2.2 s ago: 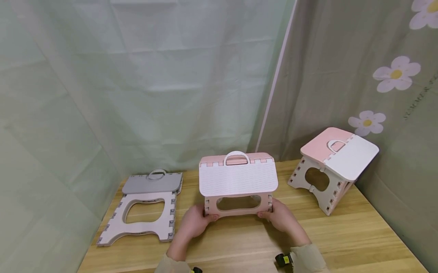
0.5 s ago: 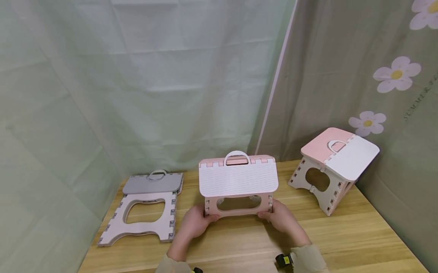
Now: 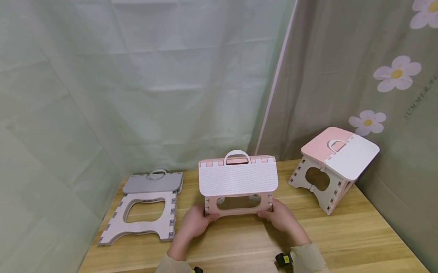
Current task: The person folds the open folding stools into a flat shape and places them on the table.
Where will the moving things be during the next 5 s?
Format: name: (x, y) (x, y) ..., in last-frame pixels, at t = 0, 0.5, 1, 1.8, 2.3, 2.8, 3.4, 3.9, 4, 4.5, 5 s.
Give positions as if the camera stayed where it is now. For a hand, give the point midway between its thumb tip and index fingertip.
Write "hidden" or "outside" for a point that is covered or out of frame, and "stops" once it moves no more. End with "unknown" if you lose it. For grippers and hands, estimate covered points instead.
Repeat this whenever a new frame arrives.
pink and white folding stool: (238, 184) (238, 184) (238, 184) (238, 185) (238, 186) (238, 187) (238, 186) (239, 188) (239, 188) (238, 186) (237, 175)
left hand: (208, 215) (208, 215) (208, 215) (208, 213) (209, 214) (208, 214) (205, 207) (205, 209) (205, 209) (206, 206) (202, 202)

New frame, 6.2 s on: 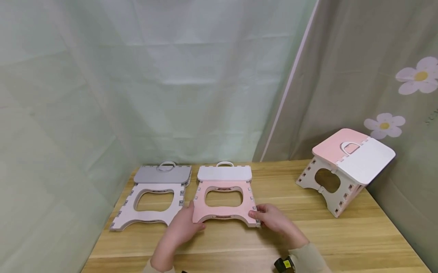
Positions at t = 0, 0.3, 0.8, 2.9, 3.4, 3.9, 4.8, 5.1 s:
pink and white folding stool: (346, 168) (346, 168) (346, 168) (346, 168) (344, 169) (342, 169) (321, 174) (318, 176)
left hand: (190, 213) (191, 214) (192, 213) (210, 201) (210, 198) (211, 199) (222, 197) (232, 198)
right hand: (241, 214) (241, 214) (239, 215) (370, 185) unknown

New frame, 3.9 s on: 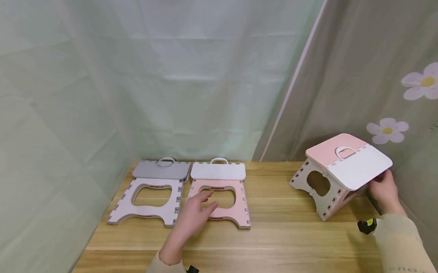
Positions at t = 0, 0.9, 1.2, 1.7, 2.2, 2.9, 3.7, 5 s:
pink and white folding stool: (342, 173) (320, 177) (316, 178) (303, 180) (294, 179) stops
left hand: (208, 197) (219, 196) (229, 197) (246, 198) (249, 199) (256, 204) (256, 209) (256, 211)
right hand: (371, 173) (344, 187) (337, 189) (317, 200) (306, 208) stops

